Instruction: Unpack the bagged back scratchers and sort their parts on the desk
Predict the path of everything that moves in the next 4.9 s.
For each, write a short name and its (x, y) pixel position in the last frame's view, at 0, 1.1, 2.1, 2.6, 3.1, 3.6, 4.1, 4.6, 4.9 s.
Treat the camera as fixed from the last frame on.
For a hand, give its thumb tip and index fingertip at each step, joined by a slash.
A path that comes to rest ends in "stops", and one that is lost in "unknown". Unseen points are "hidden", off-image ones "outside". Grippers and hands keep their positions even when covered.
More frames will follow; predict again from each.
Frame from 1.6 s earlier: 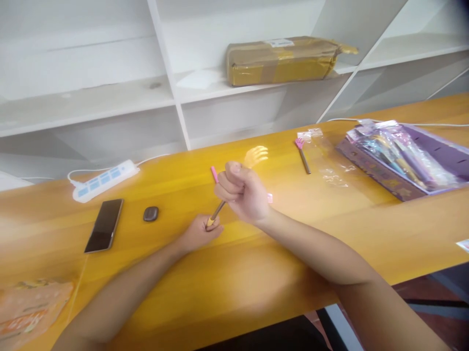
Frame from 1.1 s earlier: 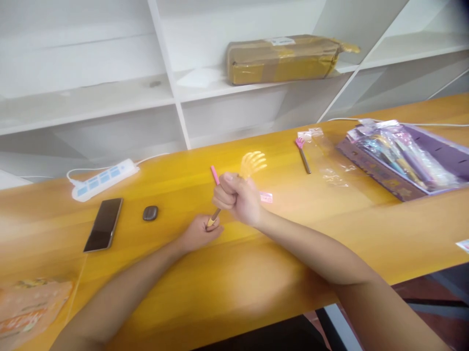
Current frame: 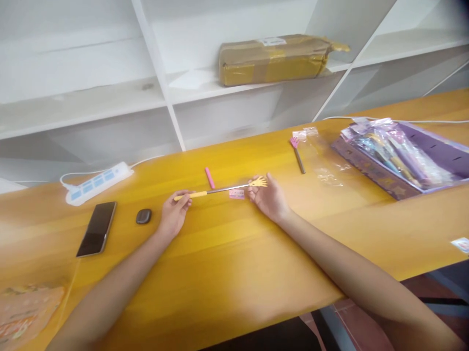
yellow telescopic back scratcher: (219, 190) (215, 199) (212, 203) (213, 203) (212, 207) (211, 212) (210, 218) stops
left hand: (190, 195)/(188, 194) (193, 207)/(193, 210) (191, 210)/(186, 215) (191, 211)/(188, 214) (187, 214)/(187, 219) (187, 217)/(189, 222) (189, 223)/(193, 227) stops
right hand: (263, 172)/(256, 179) (245, 195)/(249, 186) (249, 196)/(239, 190) (249, 194)/(245, 193) (247, 196)/(241, 196) (241, 204)/(238, 206) (229, 213)/(226, 217) (227, 215)/(224, 220) (226, 216)/(221, 216)

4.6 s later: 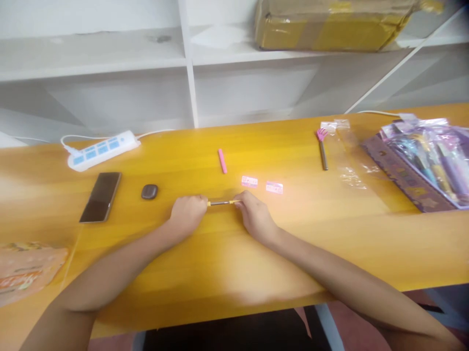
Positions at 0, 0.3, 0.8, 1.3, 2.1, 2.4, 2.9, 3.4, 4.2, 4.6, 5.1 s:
yellow telescopic back scratcher: (218, 203) (216, 201) (216, 201) (218, 201) (240, 166) (235, 166) (234, 165) (237, 165) (229, 173) (217, 188) (217, 190)
left hand: (195, 203)/(198, 208) (197, 201)/(198, 206) (197, 200)/(199, 204) (197, 201)/(199, 205) (126, 162)/(128, 171) (133, 167)/(134, 173) (136, 170)/(137, 173) (139, 170)/(139, 175) (164, 181)/(167, 186) (196, 190)/(199, 195) (197, 192)/(199, 197)
right hand: (239, 201)/(234, 205) (237, 202)/(231, 201) (236, 203)/(231, 200) (244, 198)/(235, 195) (361, 160)/(342, 161) (334, 166)/(325, 160) (330, 164)/(330, 158) (340, 166)/(334, 158) (292, 174)/(293, 163) (249, 191)/(243, 186) (241, 192)/(242, 193)

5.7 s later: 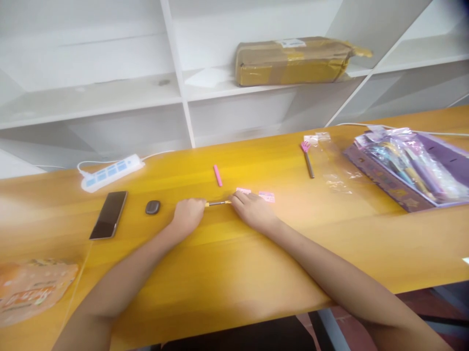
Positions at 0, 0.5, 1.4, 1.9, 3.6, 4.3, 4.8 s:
yellow telescopic back scratcher: (215, 204) (219, 181) (221, 169) (223, 168) (214, 202) stops
left hand: (197, 205)/(199, 210) (171, 185)/(173, 189) (137, 178)/(138, 182) (139, 178)/(139, 183) (196, 206)/(199, 210) stops
right hand: (236, 202)/(233, 202) (267, 178)/(257, 175) unknown

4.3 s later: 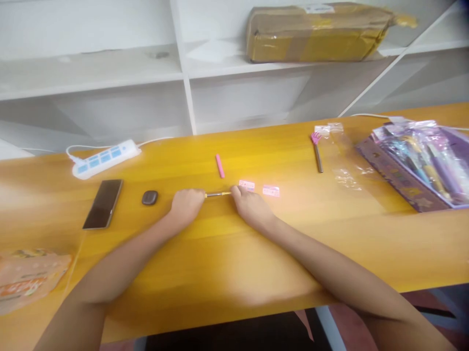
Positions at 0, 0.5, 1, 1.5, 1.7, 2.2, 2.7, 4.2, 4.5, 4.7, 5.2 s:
yellow telescopic back scratcher: (214, 195) (213, 193) (237, 154) (239, 155) (240, 154) (240, 156) (241, 154) (220, 197) (221, 197) (222, 196) (225, 196)
clear plastic bag: (335, 156) (335, 156) (335, 156) (335, 156) (335, 156) (335, 156) (335, 156) (335, 156) (370, 148) (386, 144) (213, 189)
left hand: (195, 197)/(198, 202) (195, 195)/(196, 200) (136, 159)/(139, 165) (136, 161)/(139, 165) (136, 160)/(139, 163) (143, 164)/(145, 168) (145, 164)/(147, 170) (211, 203)/(208, 203) (215, 202)/(210, 202) (214, 200)/(211, 200) (234, 216)/(233, 210)
right hand: (241, 198)/(235, 197) (241, 195)/(235, 195) (339, 150)/(332, 146) (346, 156)/(337, 145) (348, 155)/(341, 144) (344, 152)/(338, 142) (348, 156)/(341, 141) unknown

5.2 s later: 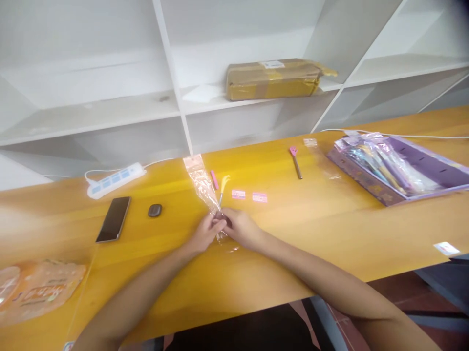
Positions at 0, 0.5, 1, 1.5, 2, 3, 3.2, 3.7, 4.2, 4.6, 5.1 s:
yellow telescopic back scratcher: (220, 203) (218, 203) (226, 209) (255, 185) (238, 202) (240, 201) (242, 201) (239, 203) (235, 207) (228, 205) (213, 205)
clear plastic bag: (207, 194) (226, 203) (235, 198) (208, 202) (199, 192) (199, 192) (200, 192) (204, 195) (203, 194) (195, 192) (188, 193)
left hand: (227, 219)/(228, 215) (231, 220)/(231, 223) (230, 222)/(229, 227) (206, 199)/(201, 202) (199, 197)/(198, 204) (206, 198)/(209, 202) (208, 199)/(211, 202) (214, 202)/(219, 205) (212, 200)/(215, 197) (207, 197)/(210, 200) (214, 202)/(219, 204)
right hand: (216, 220)/(221, 223) (228, 198)/(226, 205) (223, 204)/(219, 207) (254, 180)/(252, 186) (236, 203)/(235, 203) (239, 203)/(233, 201) (240, 203)/(236, 201) (238, 205)/(233, 204) (232, 209)/(229, 209) (230, 208)/(234, 213) (225, 213)/(227, 221)

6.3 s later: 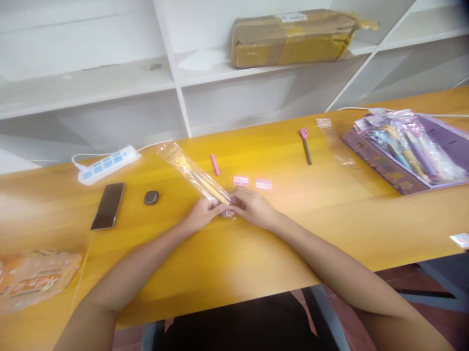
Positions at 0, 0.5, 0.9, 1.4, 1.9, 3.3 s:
clear plastic bag: (198, 177) (200, 176) (199, 179) (202, 180) (203, 174) (207, 180)
left hand: (228, 204)/(230, 210) (227, 204)/(226, 203) (219, 196)/(217, 194) (220, 197)/(218, 194) (223, 200)/(223, 202) (232, 214)/(226, 206)
right hand: (227, 208)/(231, 204) (225, 208)/(234, 209) (235, 200)/(232, 205) (229, 212)/(230, 204) (228, 207)/(229, 206) (227, 211)/(223, 219)

